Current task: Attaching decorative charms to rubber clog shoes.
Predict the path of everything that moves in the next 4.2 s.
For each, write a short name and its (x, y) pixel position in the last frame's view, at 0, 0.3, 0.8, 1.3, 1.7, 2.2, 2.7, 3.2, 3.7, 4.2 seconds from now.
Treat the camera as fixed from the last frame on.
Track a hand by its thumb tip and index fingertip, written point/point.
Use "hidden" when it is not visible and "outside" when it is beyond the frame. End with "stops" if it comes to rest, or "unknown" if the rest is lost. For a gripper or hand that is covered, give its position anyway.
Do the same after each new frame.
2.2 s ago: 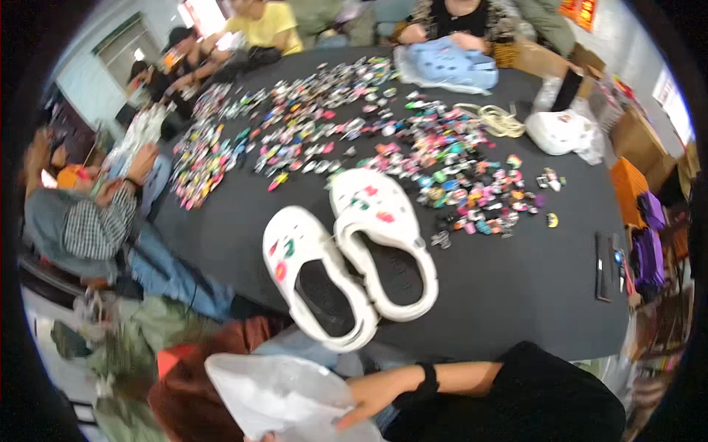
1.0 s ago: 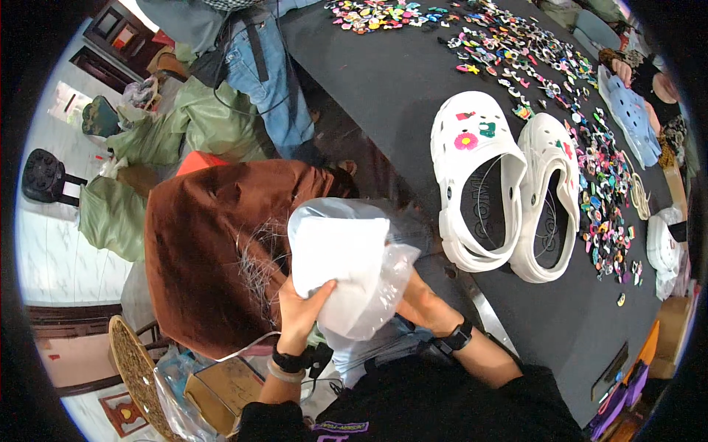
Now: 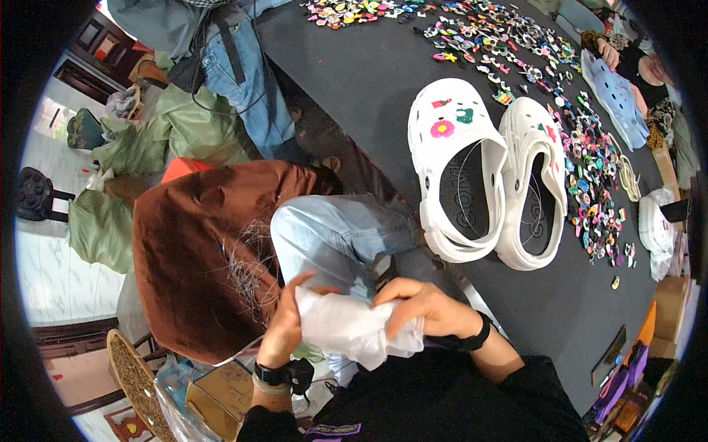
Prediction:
white stuffing paper: (356, 327) (356, 335) (468, 351) (514, 356) (547, 335) (526, 264) (535, 206) (539, 196) (541, 208) (541, 208)
white clog with pink star charm: (532, 182) (532, 182) (532, 182) (532, 182) (532, 182) (534, 161) (544, 173) (543, 172) (532, 176) (532, 176)
left hand: (303, 319)/(318, 278) (335, 353)/(345, 316) (389, 365)/(412, 341) (454, 354)/(475, 357) (476, 358)/(502, 321) (480, 323)/(516, 313) (519, 276)/(536, 243) (539, 244)/(554, 215) (513, 314)/(545, 286) (297, 302)/(300, 295)
right hand: (400, 331)/(395, 333) (414, 330)/(403, 333) (506, 392)/(497, 286) (555, 367)/(541, 357) (583, 353)/(577, 339) (539, 230)/(541, 193) (550, 228)/(561, 183) (553, 225)/(560, 183) (580, 227)/(575, 195) (543, 214)/(539, 186)

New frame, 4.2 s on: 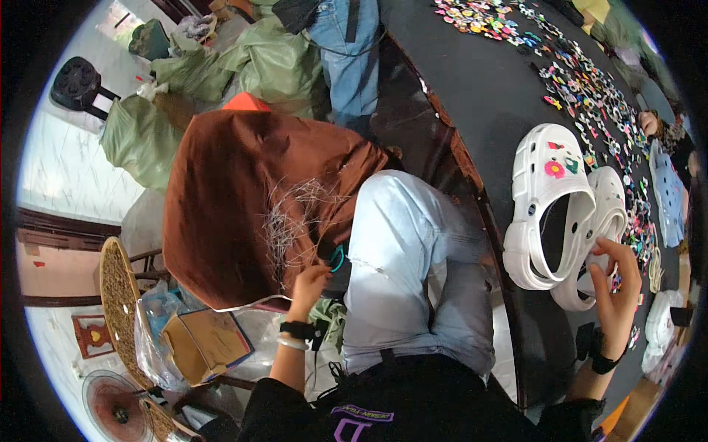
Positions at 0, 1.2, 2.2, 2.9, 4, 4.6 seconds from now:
teal-handled scissors: (335, 260) (342, 254) (314, 277) (524, 320) (501, 325) (511, 344)
thin clear plastic tie: hidden hidden hidden (606, 219) (589, 217) (591, 233)
left hand: (329, 273)/(334, 268) (335, 266)/(325, 257) (339, 299)/(333, 264) (524, 348)/(519, 337) (502, 344)/(498, 341) (509, 366)/(507, 360)
right hand: (600, 272)/(606, 247) (600, 260)/(601, 244) (606, 257)/(616, 218) (603, 291)/(610, 283) (584, 288)/(591, 276) (601, 303)/(603, 296)

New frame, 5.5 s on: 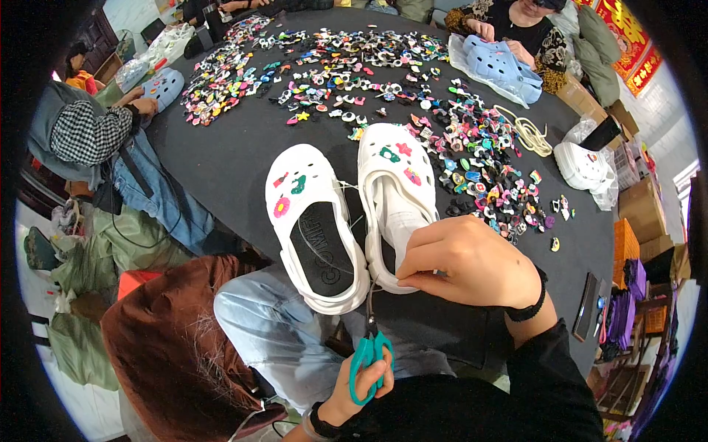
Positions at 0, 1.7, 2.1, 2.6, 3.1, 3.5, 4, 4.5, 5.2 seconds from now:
white clog with pink flower charm: (315, 228) (315, 228) (318, 296) (319, 301) (174, 299) (246, 175) (272, 183) (295, 190) (299, 209)
teal-handled scissors: (371, 351) (257, 367) (252, 371) stops
thin clear plastic tie: (356, 230) hidden hidden (434, 280) (434, 344) (498, 296) (481, 304) (459, 313) (386, 362)
left hand: (381, 364)/(388, 366) (262, 366)/(249, 364) (310, 301)/(265, 276) (316, 309)/(285, 288) (167, 339)/(132, 302) (280, 173)/(265, 121) (241, 208)/(229, 160) (295, 235)/(278, 220) (392, 382)/(387, 377)
right hand: (413, 283)/(418, 275) (639, 60)/(603, 38) (435, 287)/(429, 266) (489, 287)/(471, 281) (492, 311)/(472, 313) (483, 410)/(455, 400) (479, 416)/(454, 399) (470, 403)/(436, 385) (397, 380)/(397, 373)

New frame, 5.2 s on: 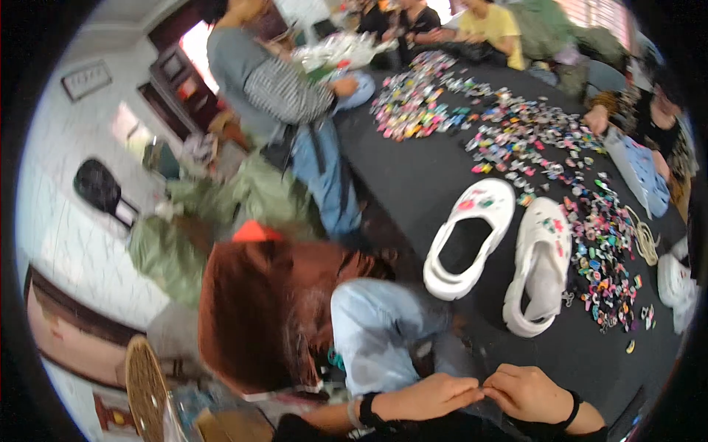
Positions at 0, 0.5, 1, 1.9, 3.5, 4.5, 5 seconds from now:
thin clear plastic tie: (482, 381) (274, 309) hidden hidden hidden hidden hidden
bunch of clear plastic ties: (301, 337) (301, 337) (301, 337) (302, 315) stops
left hand: (476, 400)/(471, 397) (265, 320)/(275, 332) (262, 311)/(244, 313) (305, 352)/(304, 341) (310, 380)/(305, 375) (291, 334)/(286, 334) (286, 355)/(270, 349)
right hand: (486, 396)/(488, 391) (464, 393)/(453, 386) stops

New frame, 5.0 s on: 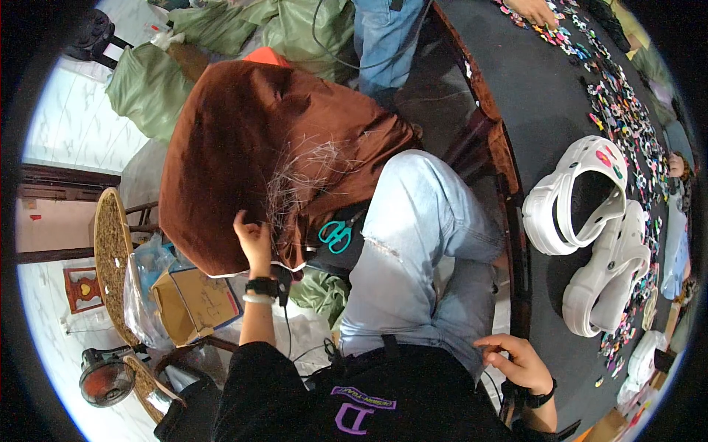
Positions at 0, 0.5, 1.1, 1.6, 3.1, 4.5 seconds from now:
bunch of clear plastic ties: (301, 179) (301, 179) (301, 179) (301, 179) (323, 162) (313, 170)
left hand: (267, 225)/(249, 214) (316, 256)/(313, 239) (296, 233)/(296, 232) (318, 256)/(321, 256) (313, 194)/(296, 186) (278, 197)/(268, 177)

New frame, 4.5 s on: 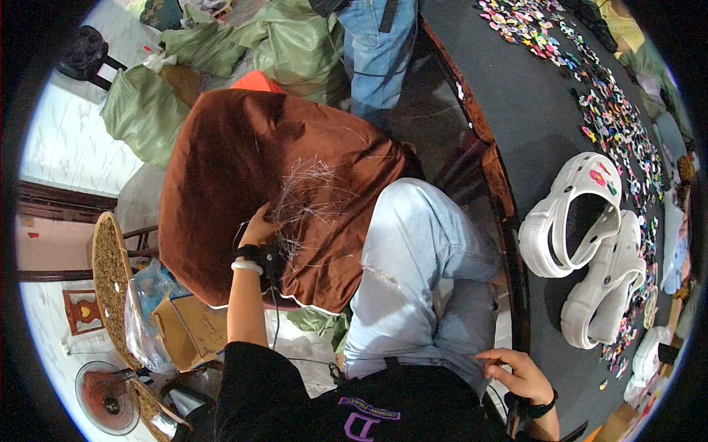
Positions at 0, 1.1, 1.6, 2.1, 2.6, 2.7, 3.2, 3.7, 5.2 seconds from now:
left hand: (270, 227)/(259, 206) (367, 187)/(365, 185) (347, 200)/(347, 195) (278, 225)/(270, 215) (288, 238)/(281, 228) (283, 239)/(282, 233) (280, 252)/(276, 242) (264, 281)/(264, 276) (284, 309)/(280, 310)

